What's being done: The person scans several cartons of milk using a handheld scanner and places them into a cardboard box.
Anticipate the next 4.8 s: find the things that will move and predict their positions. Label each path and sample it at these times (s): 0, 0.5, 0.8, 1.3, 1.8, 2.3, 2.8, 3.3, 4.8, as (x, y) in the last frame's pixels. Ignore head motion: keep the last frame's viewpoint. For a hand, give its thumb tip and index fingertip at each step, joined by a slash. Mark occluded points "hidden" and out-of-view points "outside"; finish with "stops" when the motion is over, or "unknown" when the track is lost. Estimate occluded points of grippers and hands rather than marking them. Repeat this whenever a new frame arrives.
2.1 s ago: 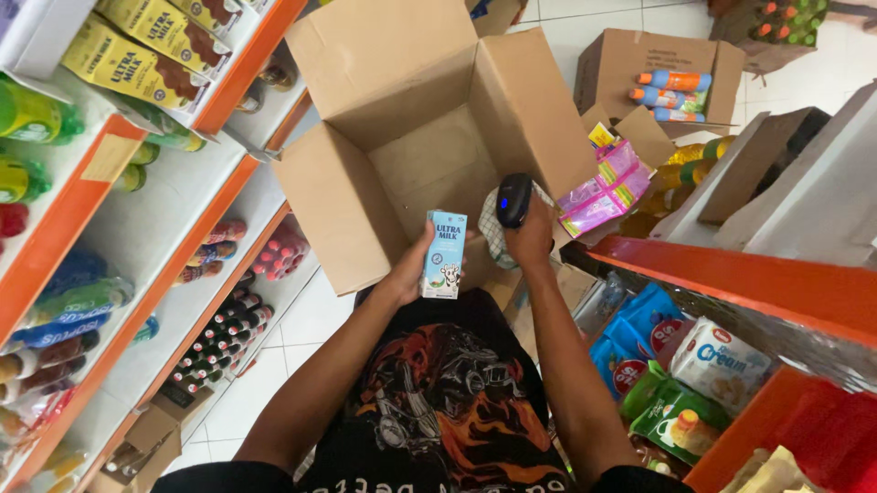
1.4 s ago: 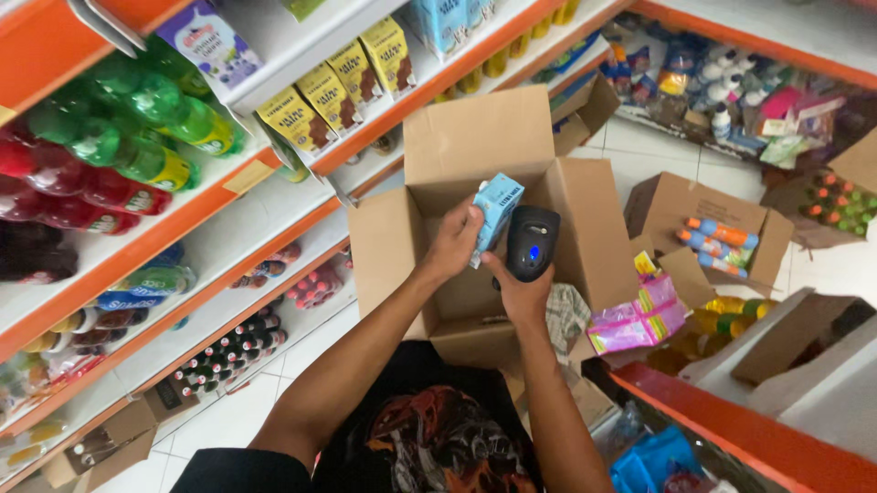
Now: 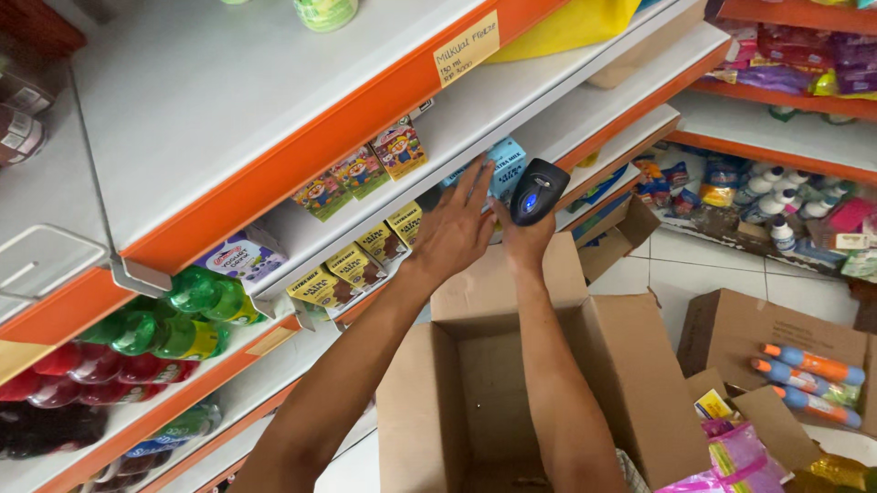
black handheld barcode scanner: (537, 192) (538, 195) (524, 189) (578, 330) (565, 456) (561, 475) outside outside outside
checkered cloth: (632, 472) (632, 472) (632, 472) (632, 472) (542, 454) (524, 483) outside outside outside
large open cardboard box: (528, 390) (528, 390) (528, 390) (528, 390) (528, 390) (495, 400) (536, 429) outside outside
left hand: (492, 219)/(488, 162) (499, 215)/(491, 158) (500, 201)/(485, 150) (516, 369)/(518, 332) (473, 456)/(473, 451) (434, 428)/(402, 387) (470, 463)/(468, 437) (451, 489)/(458, 458) outside
right hand: (491, 201)/(517, 193) (506, 197)/(515, 188) (497, 199)/(500, 189) (545, 333)/(553, 324) (549, 465)/(573, 464) (540, 483)/(554, 480) outside outside outside

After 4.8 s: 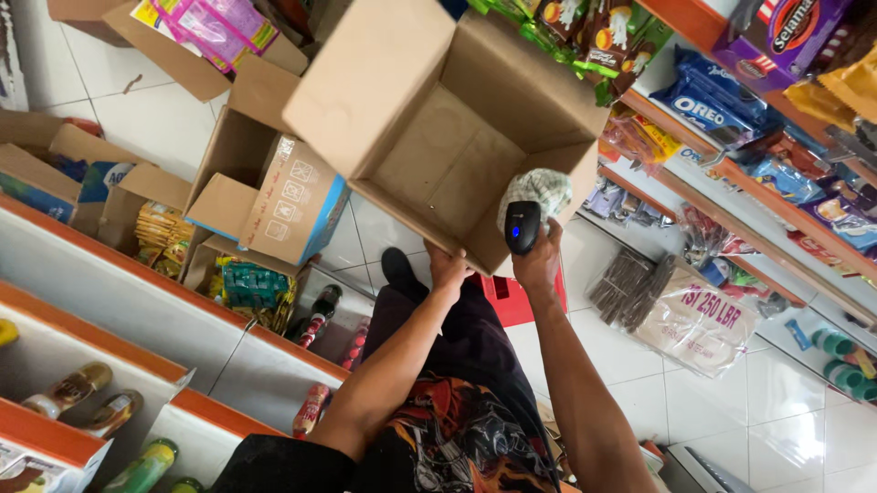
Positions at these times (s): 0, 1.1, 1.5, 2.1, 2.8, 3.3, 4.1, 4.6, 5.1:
black handheld barcode scanner: (522, 226) (550, 232) (532, 233) (582, 247) (562, 264) (487, 240) (468, 274) (415, 281) (380, 251)
checkered cloth: (537, 196) (561, 207) (515, 220) (537, 234) (545, 241) (498, 216) (448, 273) (398, 287) (345, 249)
large open cardboard box: (459, 144) (497, 149) (464, 161) (472, 183) (479, 150) (437, 144) (539, 338) stops
smaller cardboard box with blue sides: (267, 171) (267, 171) (267, 171) (267, 171) (267, 171) (267, 171) (267, 171) (267, 171) (326, 163)
left hand: (462, 249)/(433, 225) (468, 238)/(471, 242) (421, 247)/(398, 251) (363, 260)/(341, 248) (446, 248)/(441, 191) (421, 251)/(442, 215) (391, 260)/(392, 224) (306, 222)/(290, 235) (290, 241)/(275, 202)
right hand: (515, 244)/(533, 221) (545, 255)/(563, 226) (525, 248)/(536, 235) (551, 255)/(571, 252) (538, 266)/(574, 252) (484, 259)/(497, 240) (441, 277)/(458, 271) (394, 294)/(411, 278) (361, 264)/(377, 256)

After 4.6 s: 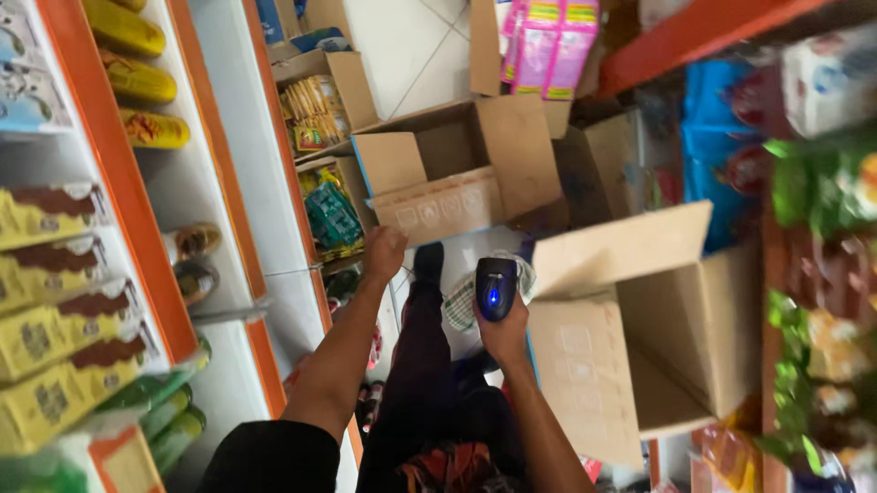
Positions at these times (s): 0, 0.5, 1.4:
black handheld barcode scanner: (496, 288) (467, 259) (488, 288)
checkered cloth: (474, 290) (440, 262) (450, 281)
smaller cardboard box with blue sides: (452, 167) (345, 110) (309, 244)
left hand: (407, 233)/(393, 244) (394, 250)/(383, 216) (390, 285)/(400, 272)
right hand: (475, 299)/(492, 285) (449, 271)/(464, 264) (461, 291)/(481, 287)

